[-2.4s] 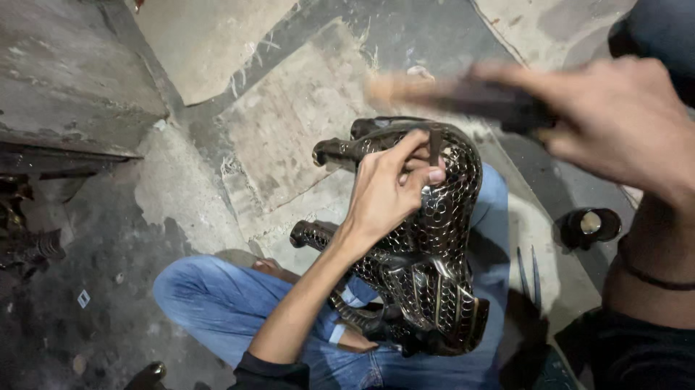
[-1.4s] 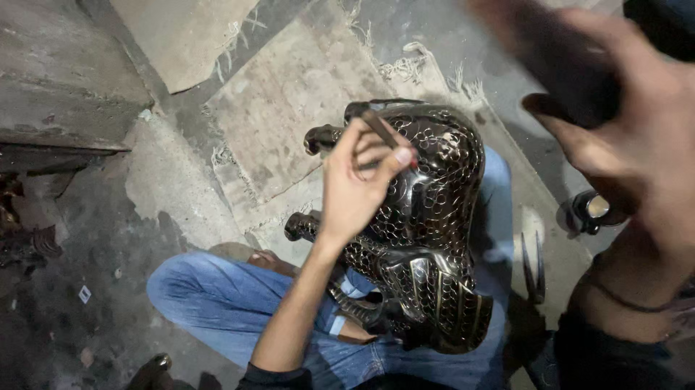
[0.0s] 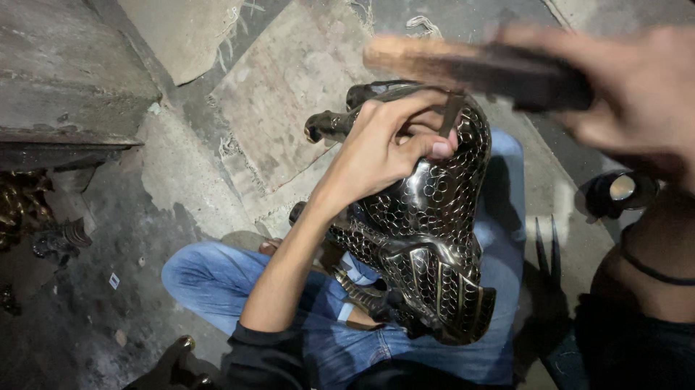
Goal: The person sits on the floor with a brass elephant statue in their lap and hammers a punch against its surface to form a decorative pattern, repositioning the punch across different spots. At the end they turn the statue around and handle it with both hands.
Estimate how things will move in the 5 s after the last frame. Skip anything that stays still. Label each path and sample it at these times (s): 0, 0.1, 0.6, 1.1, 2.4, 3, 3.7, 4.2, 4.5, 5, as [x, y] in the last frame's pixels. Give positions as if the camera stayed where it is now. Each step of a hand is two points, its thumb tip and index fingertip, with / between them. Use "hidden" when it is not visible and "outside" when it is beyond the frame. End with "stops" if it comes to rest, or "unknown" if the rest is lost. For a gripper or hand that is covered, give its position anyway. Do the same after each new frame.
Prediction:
dark patterned brass elephant statue: [426, 211] [426, 211] [426, 211] [426, 211] [426, 211] [414, 216] [406, 220] [409, 217] [417, 218] [417, 218]
metal punch with red tape: [448, 119] [443, 118] [442, 127] [458, 128] [419, 107] [272, 194] [269, 192] [271, 183] [278, 159] [514, 151]
wooden striking stick: [483, 71] [541, 25] [479, 79] [568, 60] [594, 135] [569, 116] [573, 122] [577, 125] [579, 131] [593, 162]
left hand: [438, 142]/[452, 100] [439, 143]/[445, 115] [440, 148]/[445, 110] [448, 148]/[462, 113] [417, 124]/[434, 96] [279, 194]/[268, 180] [273, 192]/[263, 182] [277, 180]/[263, 171] [290, 163]/[269, 145] [490, 157]/[546, 130]
right hand: [539, 110]/[503, 44] [516, 74]/[507, 2] [528, 116]/[493, 48] [528, 119]/[549, 41] [523, 181]/[562, 165] [511, 158]/[530, 153] [511, 154]/[531, 154] [515, 160]/[532, 160] [513, 170]/[533, 167] [521, 187]/[558, 179]

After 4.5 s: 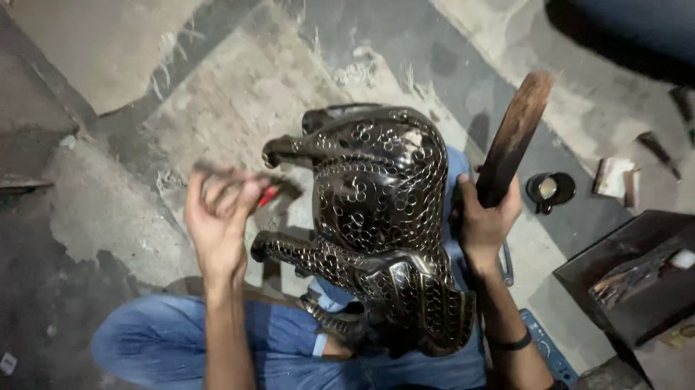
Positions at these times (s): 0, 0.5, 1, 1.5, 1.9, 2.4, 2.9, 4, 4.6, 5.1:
metal punch with red tape: [239, 184] [473, 158] [477, 182] [471, 185] [471, 187] [470, 191] [469, 193] [467, 192] [462, 194] [467, 200]
wooden striking stick: [514, 141] [528, 166] [527, 181] [561, 200] [564, 196] [566, 201] [560, 205] [560, 212] [527, 215] [550, 220]
left hand: [253, 188]/[227, 171] [452, 165]/[498, 137] [463, 186]/[508, 163] [442, 164]/[489, 164] [441, 170]/[489, 170] [436, 174]/[491, 172] [430, 175]/[488, 176] [443, 192]/[485, 177] [450, 199]/[488, 180] [439, 189]/[481, 190]
right hand: [465, 179]/[480, 175] [474, 194]/[503, 183] [488, 199]/[494, 198] [522, 192]/[546, 187] [521, 198]/[541, 186] [514, 190]/[533, 176] [496, 187]/[516, 190] [501, 189]/[516, 192] [504, 193]/[523, 182] [504, 206]/[522, 193]

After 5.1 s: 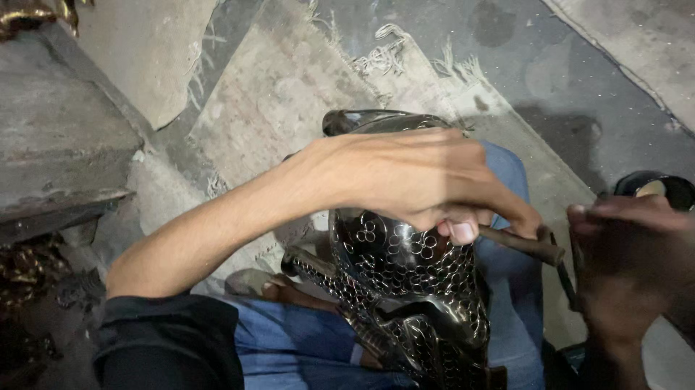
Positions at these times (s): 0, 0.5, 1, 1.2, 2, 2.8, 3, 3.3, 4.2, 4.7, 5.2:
metal punch with red tape: [504, 239] [504, 234] [511, 220] [514, 220] [506, 220] [501, 176] [499, 176] [511, 187] [514, 191] stops
wooden striking stick: [641, 251] [630, 261] [643, 223] [661, 251] [672, 250] [623, 213] [629, 195] [643, 150] [658, 194] [605, 170] [670, 185]
left hand: [466, 222]/[524, 226] [475, 218]/[527, 221] [491, 224]/[538, 198] [495, 221]/[540, 195] [463, 208]/[528, 201] [483, 198]/[525, 142] [482, 196]/[524, 147] [478, 188]/[536, 162] [488, 192]/[543, 168] [487, 199]/[543, 170] [486, 196]/[540, 175]
right hand: [571, 224]/[598, 211] [570, 235]/[606, 217] [582, 223]/[603, 219] [597, 227]/[599, 247] [591, 233]/[618, 215] [526, 227]/[550, 213] [538, 212]/[558, 205] [573, 202]/[605, 200] [576, 214]/[606, 223] [564, 211]/[613, 170] [564, 218]/[604, 213]

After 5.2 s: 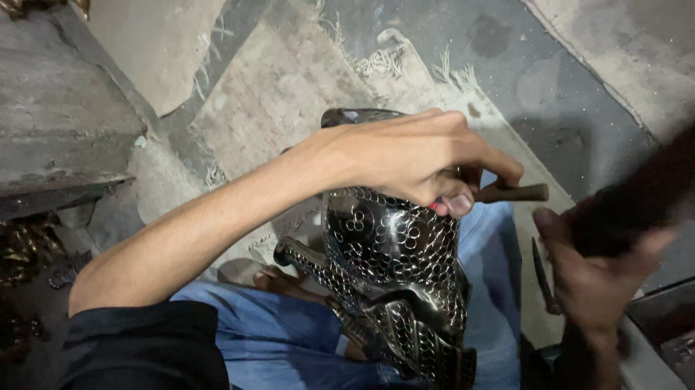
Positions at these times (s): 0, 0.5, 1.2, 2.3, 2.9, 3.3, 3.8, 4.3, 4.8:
metal punch with red tape: [492, 195] [492, 196] [491, 199] [492, 181] [499, 180] [493, 178] [484, 176] [444, 95] [468, 188]
wooden striking stick: [641, 197] [571, 179] [647, 205] [605, 187] [577, 172] [661, 147] [626, 133] [555, 180] [562, 169]
left hand: [469, 196]/[519, 179] [466, 193]/[523, 182] [465, 191]/[523, 187] [468, 187]/[521, 164] [476, 190]/[527, 160] [462, 191]/[517, 164] [465, 195]/[488, 178] [446, 121]/[461, 93] [452, 203]/[490, 162]
right hand: [543, 223]/[581, 220] [538, 228]/[576, 206] [542, 219]/[576, 215] [525, 240]/[586, 215] [547, 233]/[599, 177] [563, 196]/[633, 152] [549, 201]/[632, 146] [503, 234]/[547, 191] [496, 226]/[555, 181]

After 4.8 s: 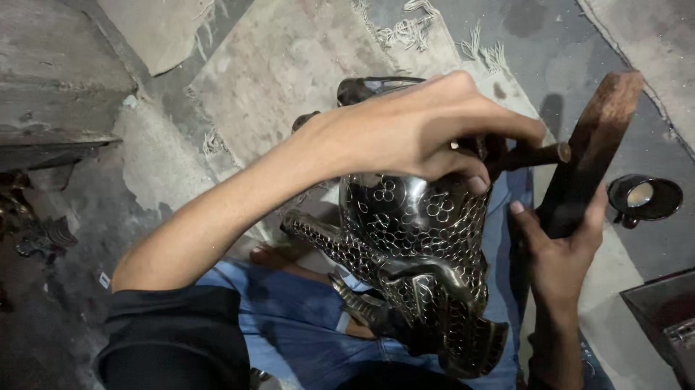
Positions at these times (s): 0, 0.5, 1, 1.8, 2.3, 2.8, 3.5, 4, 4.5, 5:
metal punch with red tape: [516, 160] [524, 189] [520, 192] [512, 200] [502, 190] [511, 189] [506, 197] [509, 205] [492, 200] [507, 213]
wooden striking stick: [589, 155] [592, 155] [604, 205] [584, 209] [671, 227] [658, 212] [630, 208] [663, 269] [572, 222] [658, 263]
left hand: [492, 176]/[548, 132] [483, 182]/[548, 172] [473, 181]/[558, 170] [464, 183]/[536, 172] [472, 186]/[522, 172] [467, 174]/[538, 158] [458, 184]/[522, 174] [451, 185]/[518, 182] [451, 178]/[524, 179] [469, 195]/[516, 194]
right hand: [515, 209]/[579, 167] [520, 204]/[573, 173] [594, 241]/[614, 231] [560, 227]/[623, 196] [607, 224]/[676, 195] [586, 236]/[638, 207] [588, 239]/[622, 233] [578, 246]/[590, 235] [578, 255]/[611, 235] [583, 263]/[592, 261]

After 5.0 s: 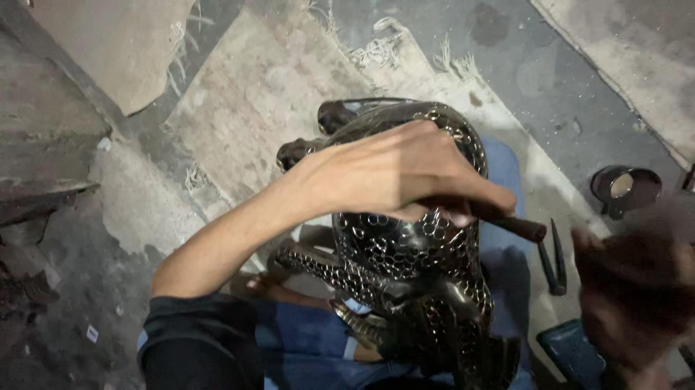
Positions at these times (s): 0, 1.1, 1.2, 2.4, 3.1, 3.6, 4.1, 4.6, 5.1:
metal punch with red tape: [503, 221] [452, 129] [464, 154] [492, 190] [489, 179] [488, 181] [487, 182] stops
wooden striking stick: [649, 249] [610, 187] [602, 179] [635, 203] [568, 161] [635, 174] [568, 159] [636, 176] [596, 167]
left hand: [463, 207]/[509, 202] [426, 143]/[460, 136] [435, 166]/[484, 143] [429, 171]/[496, 162] [427, 175]/[493, 155] [442, 180]/[502, 159] [422, 185]/[493, 153] [432, 186]/[491, 155] [424, 179]/[484, 168]
right hand: [579, 256]/[588, 254] [537, 224]/[567, 208] [533, 214]/[559, 201] [567, 206]/[595, 157] [563, 216]/[585, 143] [563, 206]/[575, 133] [562, 242]/[599, 131] [559, 210]/[578, 132] [562, 246]/[557, 152]

